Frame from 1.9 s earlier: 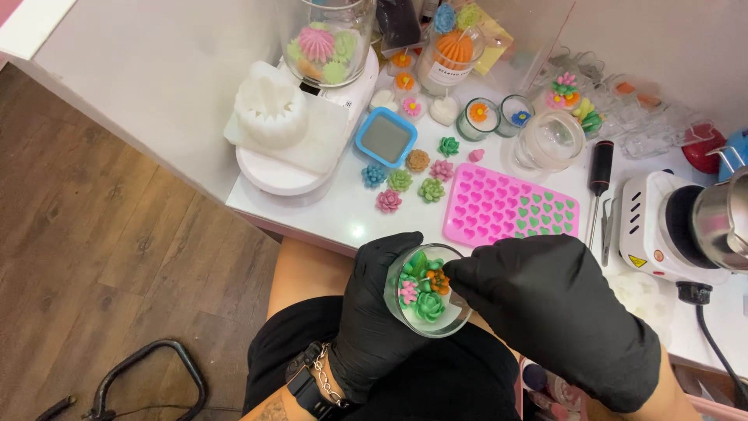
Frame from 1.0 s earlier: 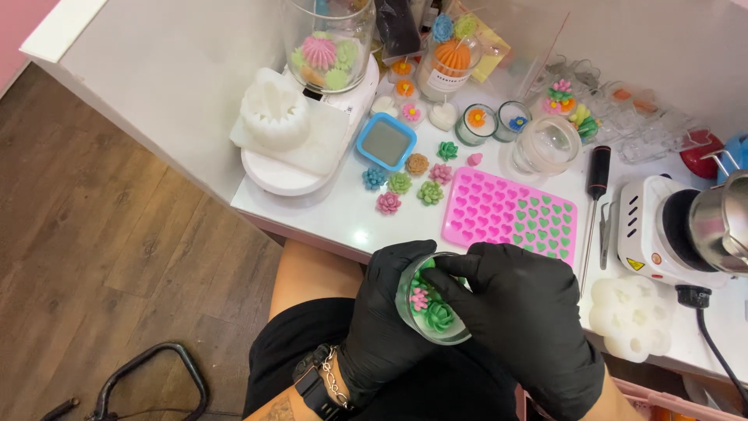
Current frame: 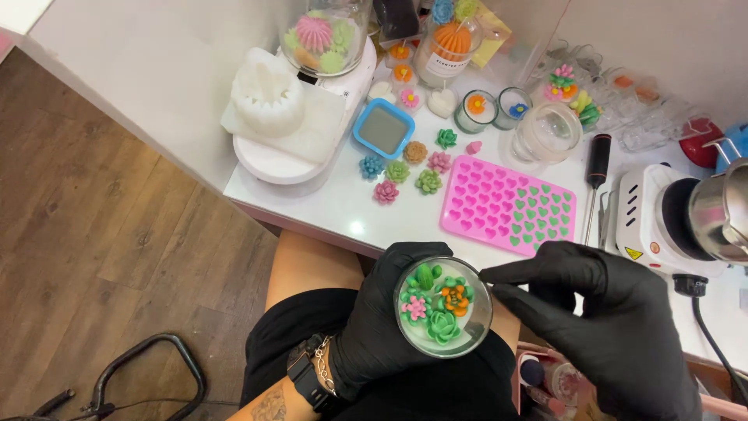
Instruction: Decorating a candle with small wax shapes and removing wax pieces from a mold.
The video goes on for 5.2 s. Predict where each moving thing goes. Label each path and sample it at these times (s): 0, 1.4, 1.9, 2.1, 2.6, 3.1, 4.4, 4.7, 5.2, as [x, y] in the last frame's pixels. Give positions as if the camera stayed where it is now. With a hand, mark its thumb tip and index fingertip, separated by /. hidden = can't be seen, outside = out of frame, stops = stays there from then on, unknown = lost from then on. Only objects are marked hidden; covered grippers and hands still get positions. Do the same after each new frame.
pink and green wax succulent: [415, 308] [436, 312] [437, 314] [434, 318] [432, 314] [546, 248] [427, 312] [419, 314] [425, 306]
green rosette wax succulent: [442, 325] [453, 312] [454, 312] [453, 315] [453, 315] [448, 312] hidden hidden [451, 312]
left hand: [459, 346]/[439, 254] [461, 334]/[440, 249] [462, 337]/[442, 251] [460, 337]/[443, 253] [462, 342]/[446, 257] [461, 329]/[434, 247] stops
right hand: [505, 301]/[495, 275] [454, 331]/[443, 295] [458, 333]/[441, 294] [458, 338]/[441, 302] [458, 337]/[441, 294] [555, 268]/[549, 229] [447, 340]/[444, 307] [454, 343]/[431, 321] [444, 325]/[443, 286]

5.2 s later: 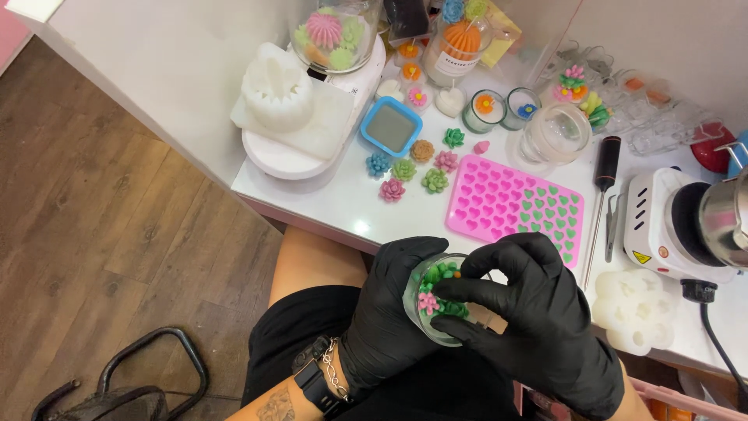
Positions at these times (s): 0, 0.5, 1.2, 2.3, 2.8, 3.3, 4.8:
glass jar candle: [444, 299] [447, 302] [454, 309] [456, 310] [437, 288] [447, 298] [441, 290]
green rosette wax succulent: [453, 309] [454, 315] [456, 326] [457, 325] [440, 301] [449, 307] [445, 304]
left hand: [460, 331]/[438, 248] [461, 332]/[443, 250] [464, 343]/[448, 254] [467, 342]/[450, 256] [456, 312]/[422, 243] [461, 327]/[436, 249] [464, 324]/[430, 244]
right hand: [447, 322]/[446, 283] [451, 315]/[442, 296] [486, 339]/[468, 318] [511, 316]/[476, 299] [474, 321]/[475, 296] [460, 322]/[457, 289] [498, 314]/[474, 291]

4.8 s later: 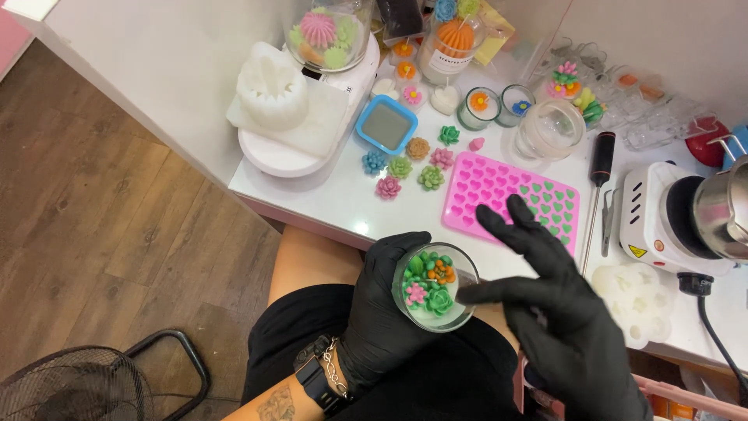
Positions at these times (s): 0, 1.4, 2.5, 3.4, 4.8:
glass jar candle: [435, 287] [435, 287] [394, 262] [380, 261] [356, 248]
pink and green wax succulent: [416, 294] [417, 292] [384, 274] [376, 272] [343, 266]
green rosette wax succulent: [439, 301] [439, 295] [451, 204] [390, 215] [390, 215]
left hand: [459, 320]/[423, 241] [451, 308]/[415, 240] [422, 287]/[372, 222] [409, 275]/[349, 223] [389, 264]/[325, 211]
right hand: [491, 310]/[466, 287] [443, 311]/[442, 270] [465, 222]/[469, 204] [378, 289]/[389, 267] [370, 179]/[371, 155]

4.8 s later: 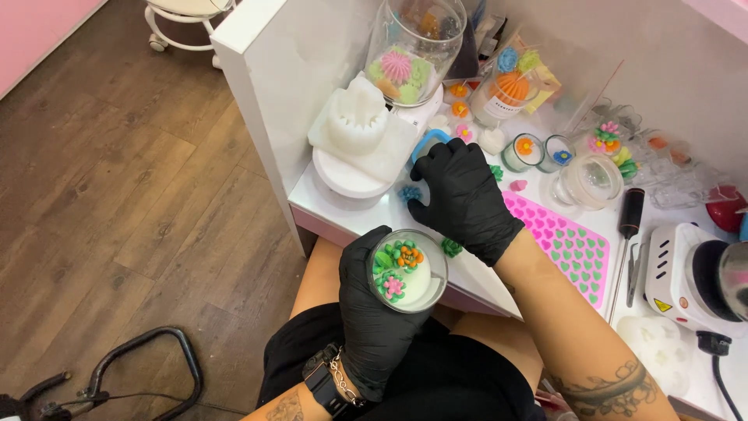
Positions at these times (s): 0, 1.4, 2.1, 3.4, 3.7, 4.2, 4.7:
glass jar candle: [407, 270] [407, 269] [431, 288] [422, 270] [423, 265] [416, 240] [414, 235]
pink and green wax succulent: [393, 287] [393, 283] [415, 301] [405, 283] [403, 274] [396, 234] [397, 219]
blue wax succulent: [410, 194] [432, 287] [438, 305] [428, 283] [428, 281] [414, 258] [406, 244]
left hand: [435, 290]/[382, 231] [438, 288]/[381, 230] [449, 314]/[409, 243] [447, 294]/[406, 232] [452, 292]/[412, 224] [419, 284]/[424, 204] [408, 283]/[432, 210]
right hand: [416, 204]/[421, 183] [449, 300]/[439, 271] [459, 315]/[450, 296] [447, 293]/[442, 272] [449, 274]/[452, 259] [553, 318]/[537, 310] [517, 302]/[507, 289]

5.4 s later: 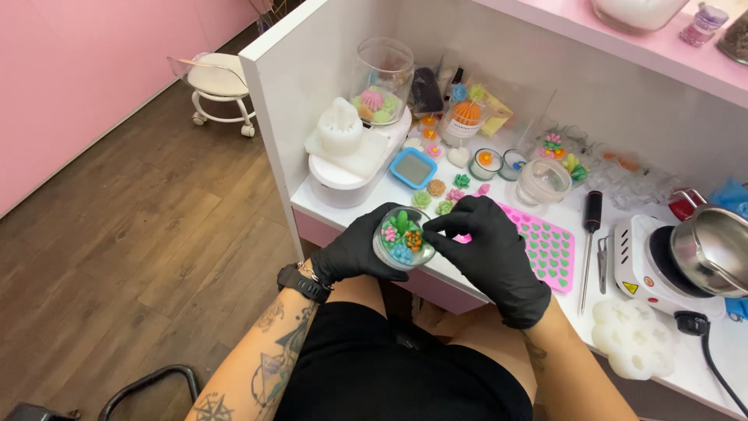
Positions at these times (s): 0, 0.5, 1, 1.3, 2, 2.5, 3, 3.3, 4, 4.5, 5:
glass jar candle: [404, 239] [406, 257] [405, 261] [405, 260] [404, 260] [407, 258] [407, 260] [404, 261] [404, 250] [405, 252] [437, 260]
pink and green wax succulent: [390, 234] [393, 252] [394, 255] [395, 252] [392, 252] [390, 254] [391, 256] [387, 257] [389, 248] [390, 249] [419, 259]
blue wax succulent: [402, 253] [404, 272] [403, 274] [402, 275] [400, 276] [400, 273] [400, 275] [398, 274] [400, 267] [401, 267] [438, 278]
left hand: [404, 282]/[416, 215] [405, 289]/[414, 224] [405, 290]/[413, 226] [404, 292]/[414, 227] [407, 289]/[414, 226] [408, 290]/[413, 225] [411, 287]/[416, 227] [408, 287]/[416, 230] [411, 279]/[411, 220] [410, 281]/[412, 223] [456, 291]/[445, 228]
right hand: [433, 238]/[434, 225] [421, 245]/[421, 235] [412, 248]/[422, 241] [416, 249]/[429, 242] [407, 257]/[401, 236] [434, 248]/[422, 227] [422, 255]/[429, 247] [448, 248]/[444, 228] [414, 256]/[411, 235] [416, 254]/[418, 235] [429, 298]/[469, 230]

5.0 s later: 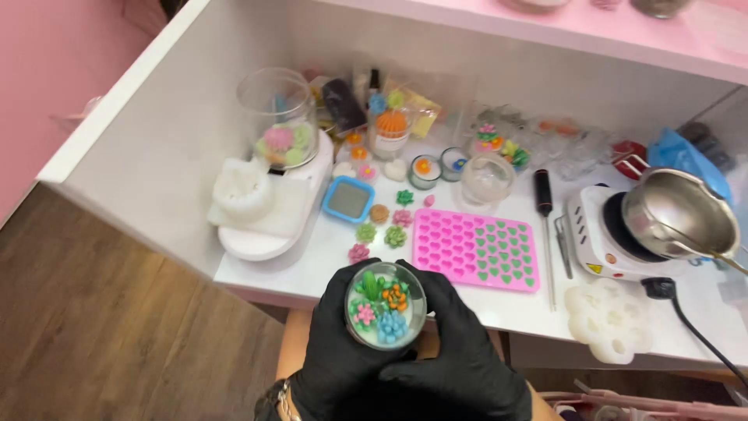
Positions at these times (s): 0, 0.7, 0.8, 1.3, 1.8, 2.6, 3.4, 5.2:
glass jar candle: [385, 306] [500, 167] [496, 177] [487, 175] [427, 112] [415, 138] stops
pink and green wax succulent: [365, 313] [486, 164] [481, 175] [469, 184] [418, 108] [409, 138] [401, 142] [401, 142]
blue wax succulent: [392, 326] [516, 174] [507, 185] [495, 194] [434, 112] [423, 141] stops
white flower-shaped silicone mold: [608, 318] [608, 318] [608, 318] [608, 318] [608, 318] [608, 318] [608, 318] [614, 340]
right hand: [386, 361]/[404, 266] [482, 205]/[503, 138] [476, 209]/[499, 143] [466, 218]/[492, 139] [423, 127]/[431, 94] [420, 158]/[419, 116] [494, 296]/[495, 265] [642, 378]/[631, 355]

